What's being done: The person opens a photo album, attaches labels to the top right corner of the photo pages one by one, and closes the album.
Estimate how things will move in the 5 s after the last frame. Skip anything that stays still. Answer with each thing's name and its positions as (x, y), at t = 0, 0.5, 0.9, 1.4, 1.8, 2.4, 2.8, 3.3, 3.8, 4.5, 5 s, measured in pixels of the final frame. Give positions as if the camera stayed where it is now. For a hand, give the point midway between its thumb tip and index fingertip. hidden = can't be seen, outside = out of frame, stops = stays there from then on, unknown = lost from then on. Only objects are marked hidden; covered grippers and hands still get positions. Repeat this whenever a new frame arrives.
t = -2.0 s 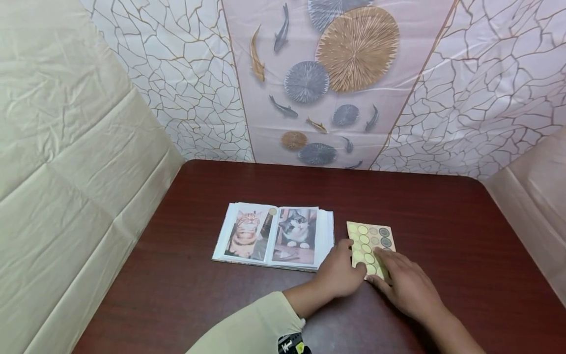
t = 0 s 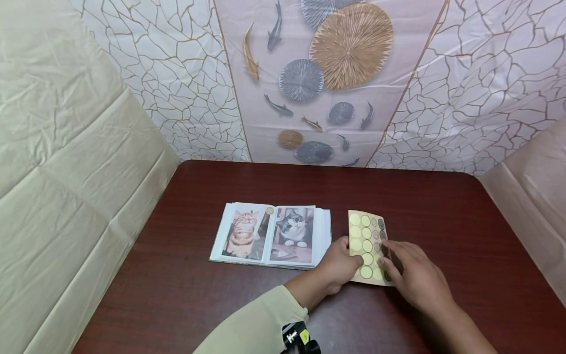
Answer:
right hand: (385, 250) (385, 250) (382, 252) (383, 255) (384, 255) (390, 254) (394, 251) (405, 249) (404, 250) (392, 253) (389, 255)

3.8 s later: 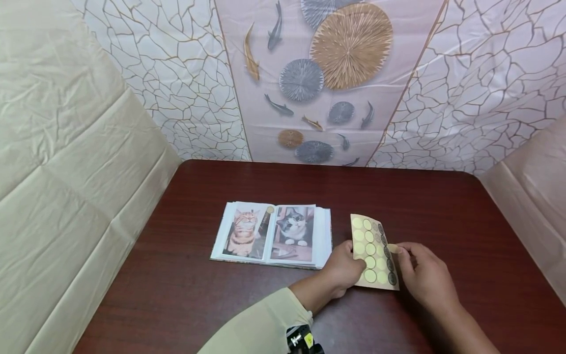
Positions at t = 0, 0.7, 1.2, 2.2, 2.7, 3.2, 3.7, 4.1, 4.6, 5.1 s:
round tan label: (393, 248) (383, 254) (381, 258) (381, 258) (384, 251) (385, 249) (382, 246) (374, 241) (361, 231) (354, 223)
left hand: (371, 256) (375, 254) (370, 249) (365, 260) (333, 255) (320, 265) (320, 272) (320, 273) unknown
right hand: (403, 248) (392, 252) (389, 254) (389, 252) (393, 248) (392, 247) (390, 245) (381, 240) (371, 231) (363, 223)

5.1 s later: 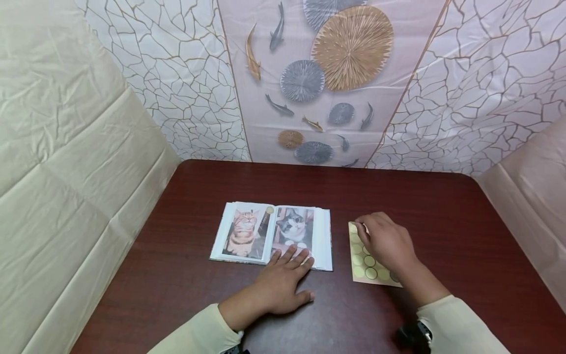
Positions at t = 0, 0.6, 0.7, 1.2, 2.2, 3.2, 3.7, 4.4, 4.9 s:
round tan label: (354, 223) (340, 217) (336, 216) (327, 212) (313, 210) (305, 208) stops
right hand: (363, 223) (349, 218) (346, 216) (338, 213) (328, 210) (318, 208) (318, 208) (319, 215) (314, 217)

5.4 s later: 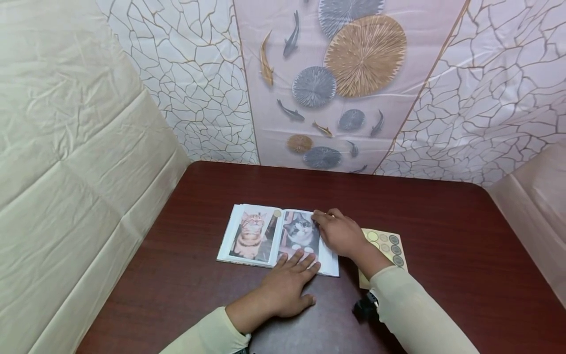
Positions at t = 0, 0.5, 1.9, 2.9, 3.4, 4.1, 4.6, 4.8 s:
right hand: (321, 221) (325, 230) (345, 256) (337, 267) (330, 270) (329, 274) stops

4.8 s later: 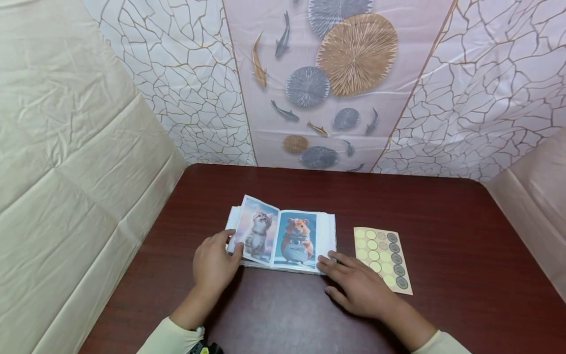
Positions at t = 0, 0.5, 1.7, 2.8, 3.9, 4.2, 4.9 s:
left hand: (245, 237) (241, 245) (249, 246) (310, 263) (341, 276) (350, 282) (362, 289)

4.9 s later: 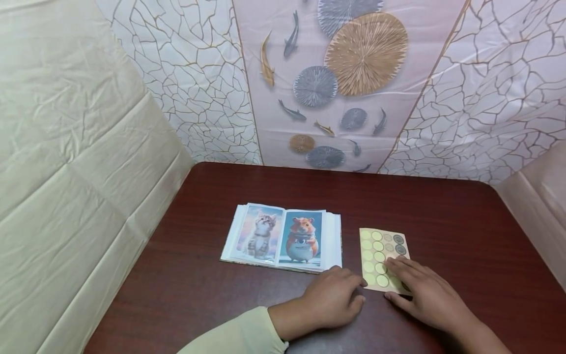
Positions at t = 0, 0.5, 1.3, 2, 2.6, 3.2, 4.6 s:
yellow sticker sheet: (385, 260) (385, 260) (385, 259) (386, 259) (383, 260) (378, 265) (381, 277)
left hand: (368, 290) (371, 285) (373, 270) (379, 262) (383, 263) (379, 256) (383, 264)
right hand: (389, 276) (390, 276) (390, 274) (390, 275) (388, 277) (384, 281) (393, 261)

